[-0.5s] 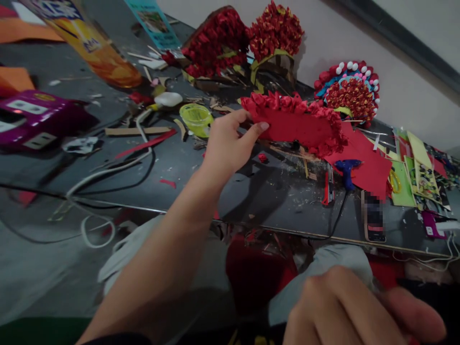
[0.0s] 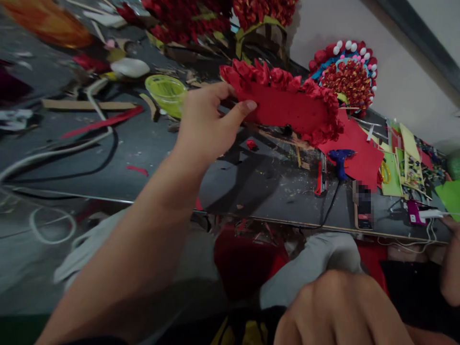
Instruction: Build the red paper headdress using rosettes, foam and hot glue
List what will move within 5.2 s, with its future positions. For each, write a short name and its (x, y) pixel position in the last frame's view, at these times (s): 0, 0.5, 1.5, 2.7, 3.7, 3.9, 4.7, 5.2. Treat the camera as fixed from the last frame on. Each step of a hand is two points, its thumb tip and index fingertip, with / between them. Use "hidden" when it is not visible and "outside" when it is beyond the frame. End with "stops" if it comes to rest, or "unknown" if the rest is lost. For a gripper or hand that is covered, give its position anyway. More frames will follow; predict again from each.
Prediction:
red rosette headdress on cardboard frame: (282, 108) (280, 108) (274, 119) (280, 120) stops
left hand: (254, 104)/(247, 107) (255, 103)/(247, 106) (238, 116)/(217, 118) (245, 122)/(235, 123) (243, 120)/(233, 121) (244, 119)/(232, 122) stops

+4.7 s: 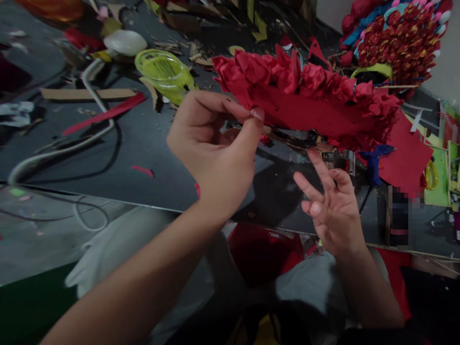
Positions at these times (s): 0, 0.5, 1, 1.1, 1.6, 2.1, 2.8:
right hand: (305, 210)/(325, 180) (298, 205)/(317, 175) (303, 210)/(326, 171) (302, 212)/(323, 172) (313, 195)/(338, 161) (319, 195)/(341, 168) (302, 216)/(316, 191)

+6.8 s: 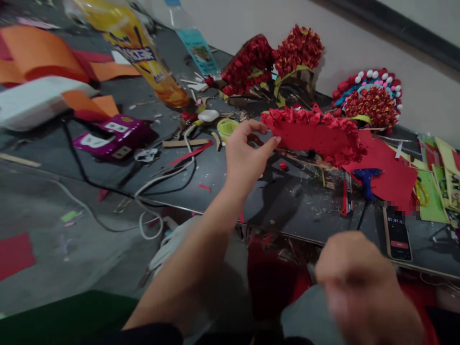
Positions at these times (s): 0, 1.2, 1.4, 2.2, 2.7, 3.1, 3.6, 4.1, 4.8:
red rosette headdress on cardboard frame: (313, 139) (318, 147) (318, 148) (319, 149) (315, 140) (317, 144) (318, 150) stops
left hand: (277, 139)/(268, 134) (263, 139)/(266, 158) (265, 139)/(267, 158) (287, 152)/(302, 147) (311, 171)/(317, 147) (311, 175)/(319, 153) (311, 179)/(321, 170) (304, 177)/(313, 175) (301, 171)/(309, 169)

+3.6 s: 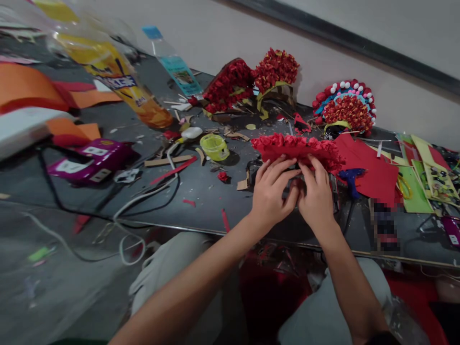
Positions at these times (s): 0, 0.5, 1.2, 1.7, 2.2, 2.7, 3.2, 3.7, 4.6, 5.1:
red rosette headdress on cardboard frame: (297, 155) (296, 157) (296, 154) (292, 146) (284, 139) (280, 140) (283, 142) (284, 131) (305, 127) (326, 137)
left hand: (292, 183)/(301, 174) (285, 181)/(293, 179) (281, 176)/(289, 174) (279, 170)/(287, 158) (273, 163)/(278, 145) (275, 163)/(276, 143) (277, 165)/(278, 146) (302, 192)/(310, 182) (295, 176)/(297, 164) (291, 169)/(292, 161)
right hand: (303, 181)/(296, 163) (294, 182)/(286, 164) (286, 185)/(279, 172) (279, 233)/(268, 235) (301, 226)/(293, 220) (297, 187)/(299, 186) (299, 181)/(299, 182) (310, 175)/(311, 185) (317, 186)/(320, 197) (318, 200)/(321, 208)

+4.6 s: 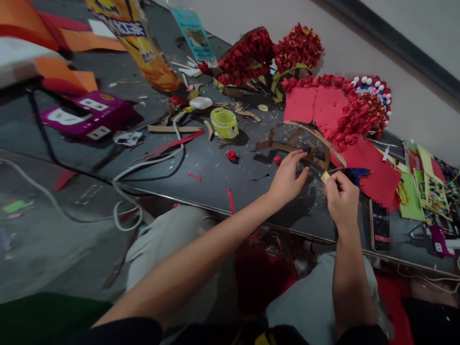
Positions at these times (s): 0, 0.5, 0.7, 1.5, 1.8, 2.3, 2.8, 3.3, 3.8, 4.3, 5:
red rosette headdress on cardboard frame: (325, 120) (344, 134) (346, 131) (299, 122) (302, 125) (306, 128) (310, 118) (319, 122) (318, 126) (318, 125) (325, 130)
left hand: (305, 168)/(308, 155) (302, 160)/(302, 152) (296, 155)/(296, 146) (297, 164)/(300, 161) (305, 168)/(307, 159) (304, 168)/(306, 157) (305, 168)/(305, 145) (307, 173)/(309, 150) (311, 179)/(307, 151) (313, 181)/(308, 151) (313, 182)/(313, 153)
right hand: (328, 181)/(329, 192) (325, 194)/(327, 203) (323, 196)/(324, 204) (321, 197)/(324, 206) (325, 194)/(330, 202) (326, 188)/(333, 200) (327, 187)/(334, 197) (327, 197)/(331, 202) (323, 199)/(327, 203) (322, 199)/(325, 202) (323, 195)/(328, 201)

